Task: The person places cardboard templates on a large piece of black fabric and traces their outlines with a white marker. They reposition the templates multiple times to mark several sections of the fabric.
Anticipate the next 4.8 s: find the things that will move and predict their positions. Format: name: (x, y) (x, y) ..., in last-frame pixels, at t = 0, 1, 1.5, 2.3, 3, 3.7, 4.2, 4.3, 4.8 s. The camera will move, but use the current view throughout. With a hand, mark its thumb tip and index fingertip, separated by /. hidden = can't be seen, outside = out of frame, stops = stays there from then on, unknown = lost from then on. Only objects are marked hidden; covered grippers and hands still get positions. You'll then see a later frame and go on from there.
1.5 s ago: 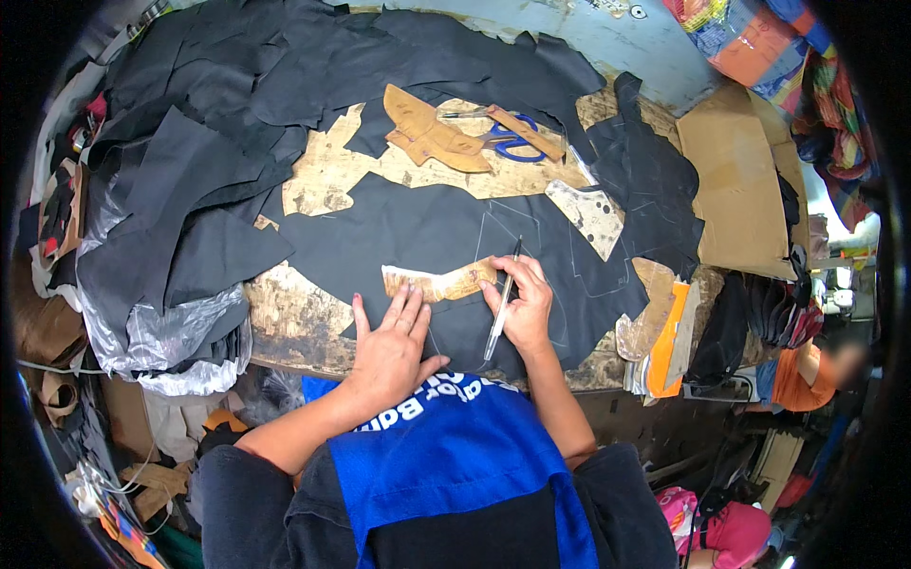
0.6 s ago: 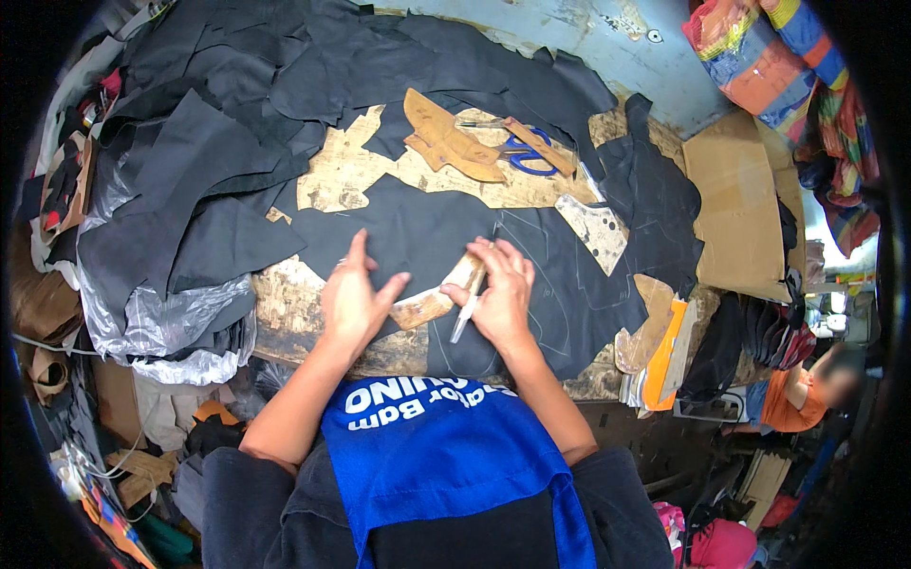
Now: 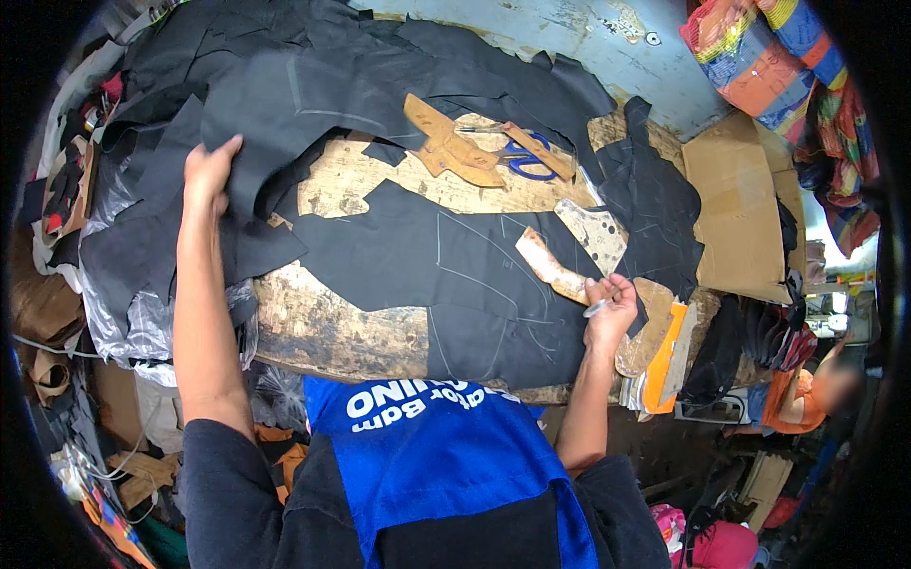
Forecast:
white marker pen: (601, 304) (559, 300) (555, 300) (619, 378) (535, 279) (584, 317) (535, 345) (479, 328) (477, 378)
curved brown cardboard strip template: (551, 270) (556, 262) (579, 258) (644, 298) (582, 277) (579, 266) (459, 284) (408, 294) (448, 338)
large black fabric piece with traced outline: (292, 111) (287, 134) stops
long lobed black fabric piece with traced outline: (420, 263) (417, 253) (384, 261) (413, 255) (436, 281) (429, 292) (429, 292) (429, 292) (462, 308)
left hand: (242, 130)/(230, 134) (297, 243)/(296, 229) (245, 260)/(244, 249) (224, 257)/(221, 244) (326, 270)/(322, 254) (329, 274)/(304, 242) (325, 280)/(305, 245) (324, 279)/(306, 246) (376, 371)/(385, 366)
right hand: (586, 281)/(608, 275) (561, 292)/(585, 278) (569, 281)/(584, 270) (604, 310)/(635, 316) (486, 263)/(482, 260) (584, 292)/(599, 284) (483, 304)/(491, 295) (436, 307)/(442, 296) (454, 351)/(459, 340)

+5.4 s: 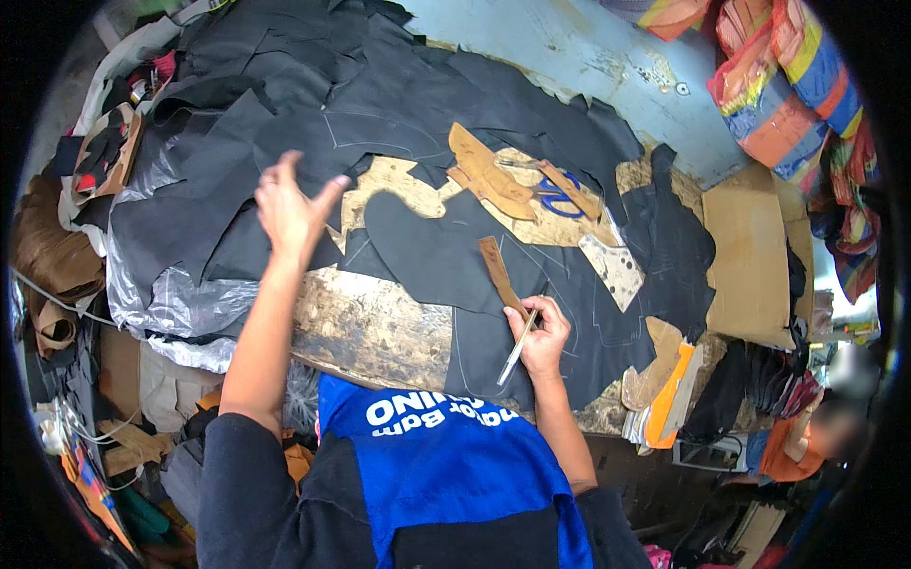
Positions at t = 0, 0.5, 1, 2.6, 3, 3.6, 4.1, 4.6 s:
white marker pen: (518, 346) (520, 348) (593, 378) (573, 384) (587, 378) (599, 371) hidden hidden
curved brown cardboard strip template: (500, 277) (502, 278) (611, 306) (608, 315) (613, 307) (618, 310) (643, 321) (652, 327)
large black fabric piece with traced outline: (349, 142) (321, 149) (525, 151) (504, 199) stops
squarish black fabric piece with rounded tab: (221, 171) (221, 171) (221, 171) (221, 171) (221, 171) (242, 160) (504, 369) (507, 307)
small rounded black fabric piece: hidden hidden hidden (528, 189) (472, 258) (491, 238) stops
left hand: (338, 184)/(294, 155) (268, 145)/(277, 105) (481, 111)/(499, 59) (432, 146)/(463, 146) (419, 301)/(411, 259) (229, 211)/(227, 190) (376, 274)/(403, 245) (247, 274)/(363, 206)
right hand: (509, 310)/(523, 307) (513, 308)/(528, 306) (595, 331)/(607, 334) (584, 340)/(596, 342) (595, 335)/(606, 337) (598, 335)/(615, 332) (568, 338)/(536, 286) (599, 317)/(552, 265)

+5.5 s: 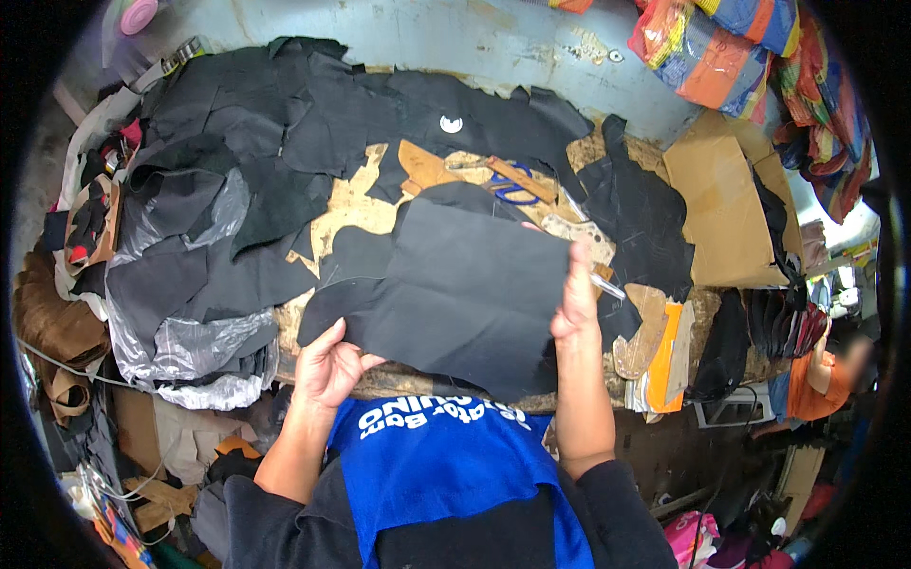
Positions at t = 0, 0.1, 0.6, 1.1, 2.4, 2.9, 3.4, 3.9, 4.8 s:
white marker pen: (604, 284) (571, 290) (543, 329) (568, 319) (570, 323) (591, 267) (510, 263) (425, 270) (469, 262)
curved brown cardboard strip template: (602, 275) (602, 275) (602, 275) (602, 275) (528, 266) (443, 290) (415, 288) (441, 287) (407, 285)
squarish black fabric piece with rounded tab: (463, 292) (450, 313) (447, 316) (453, 307) (441, 316) stops
left hand: (335, 322)/(365, 305) (349, 335)/(369, 324) (328, 345)/(326, 333) (331, 358)/(328, 345) (381, 365)/(375, 348) (476, 358)/(464, 306) stops
right hand: (575, 237)/(528, 229) (533, 257)/(528, 248) (514, 294)/(526, 279) (539, 278)/(549, 267) (545, 285)/(558, 269) (544, 250)/(540, 242) (461, 273)/(463, 266) (400, 290)/(404, 287) (444, 272)/(449, 272)

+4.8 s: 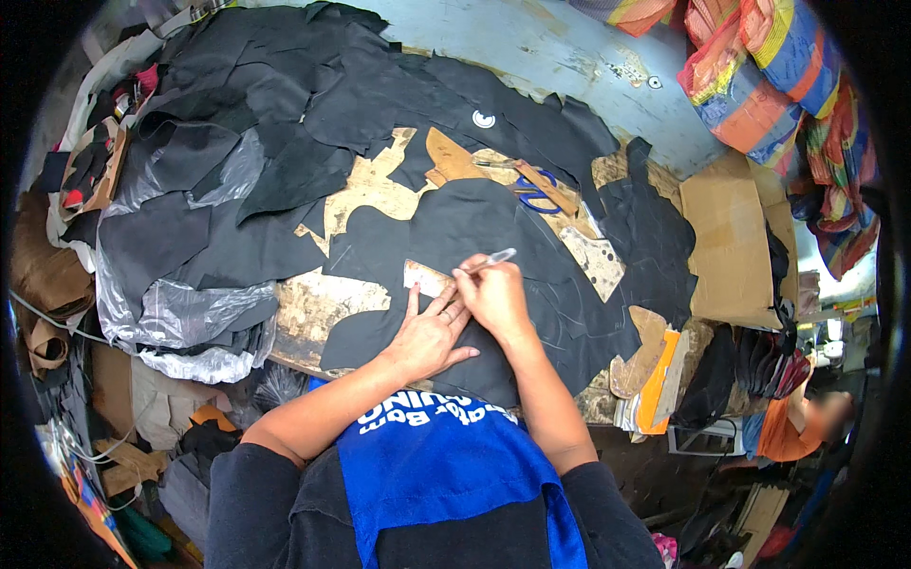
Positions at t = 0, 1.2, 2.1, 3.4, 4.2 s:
white marker pen: (485, 262) (450, 292) (547, 300) (488, 307) (442, 310)
curved brown cardboard strip template: (433, 280) (460, 289) (444, 320) (432, 334) (474, 336)
left hand: (474, 354)/(468, 304) (499, 252)/(480, 269) (462, 385)/(459, 342) (478, 413)/(472, 372) (482, 416)/(464, 377)
right hand: (458, 269)/(463, 269) (415, 291)/(421, 284) (508, 287)/(511, 291) (440, 318)/(441, 314) (409, 311)/(412, 308)

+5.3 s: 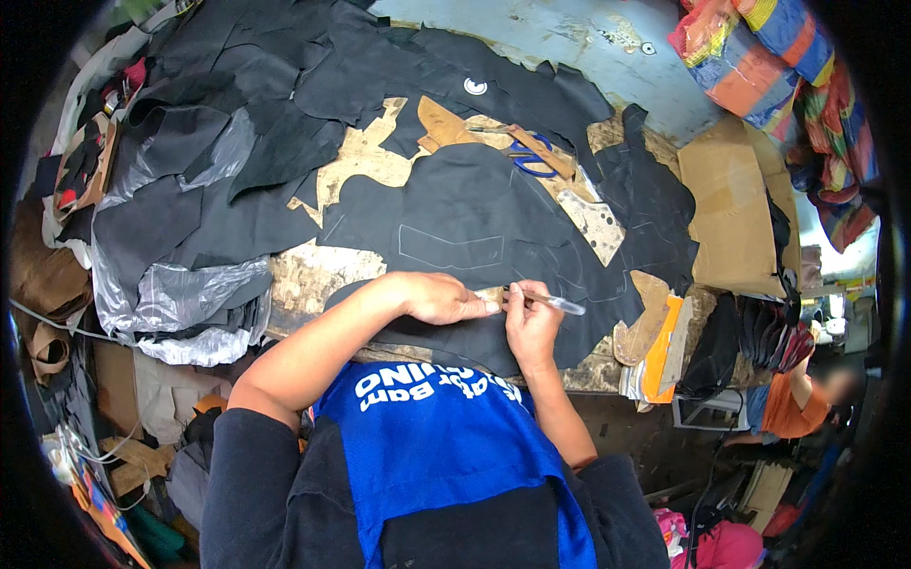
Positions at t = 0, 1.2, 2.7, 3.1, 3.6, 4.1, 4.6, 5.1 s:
white marker pen: (547, 299) (538, 309) (549, 359) (656, 337) (589, 265) (620, 244) (666, 257) (595, 254)
curved brown cardboard strip template: (484, 297) (450, 305) (489, 329) (641, 346) (649, 326) stops
white spotted template: (594, 225) (594, 225) (594, 225) (594, 225) (588, 220) (590, 228) (623, 214) (514, 224)
squarish black fabric piece with rounded tab: (448, 263) (448, 263) (448, 263) (443, 279) (433, 256) (325, 115) stops
small rounded black fabric piece: (458, 196) (458, 196) (458, 196) (458, 196) (458, 196) (458, 196) (464, 221) (441, 266)
left hand: (493, 312)/(476, 307) (495, 277)/(475, 283) (451, 338)/(451, 315) (409, 302)/(389, 253) (395, 265)/(394, 209) (318, 139)/(280, 99) (418, 217)/(402, 153) (390, 274)/(405, 213)
right hand: (514, 285)/(514, 287) (502, 310)/(504, 311) (513, 318)/(532, 304) (659, 312)/(673, 306) (595, 250)/(609, 230) (610, 239)/(620, 226) (646, 230)/(662, 224) (554, 219)/(568, 205)

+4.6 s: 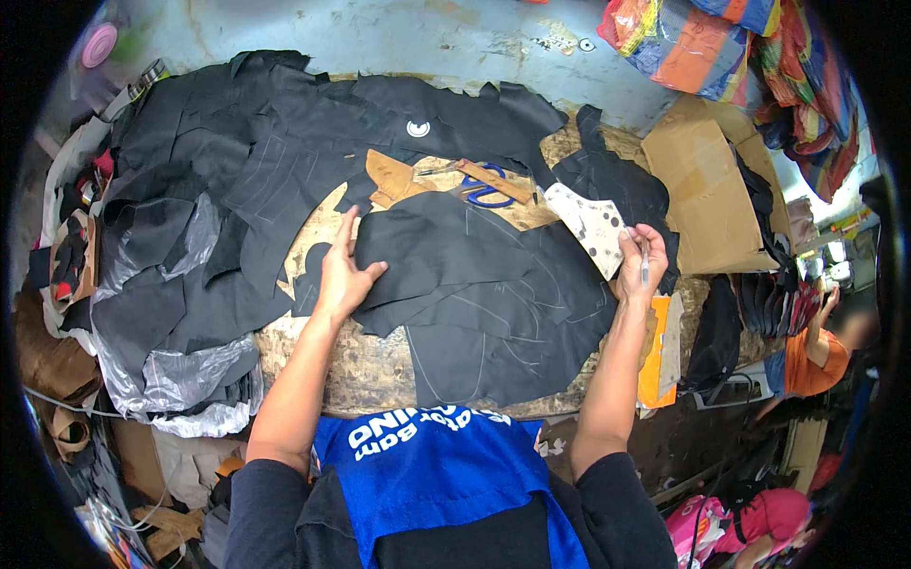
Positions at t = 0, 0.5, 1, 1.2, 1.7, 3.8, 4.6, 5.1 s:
white marker pen: (643, 259) (563, 276) (456, 281) (515, 243) (401, 305) (502, 312) (462, 281) (453, 279)
white spotted template: (589, 225) (475, 263) (396, 312) (397, 314) (400, 310) (408, 306) (337, 317) (316, 321)
small rounded black fabric piece: (434, 263) (413, 315) (362, 308) stops
left hand: (384, 271)/(358, 212) (366, 332)/(370, 271) (452, 377)/(427, 327) (464, 375)/(423, 323) (469, 364)/(453, 327) (428, 323)/(424, 297) (347, 341)/(309, 303) (320, 341)/(285, 315)
right hand: (617, 236)/(633, 226) (515, 249)/(527, 231) (433, 266)/(429, 253) (469, 235)/(464, 223) (377, 336)/(378, 331) (464, 313)/(467, 313) (422, 284)/(421, 284) (415, 284)/(416, 282)

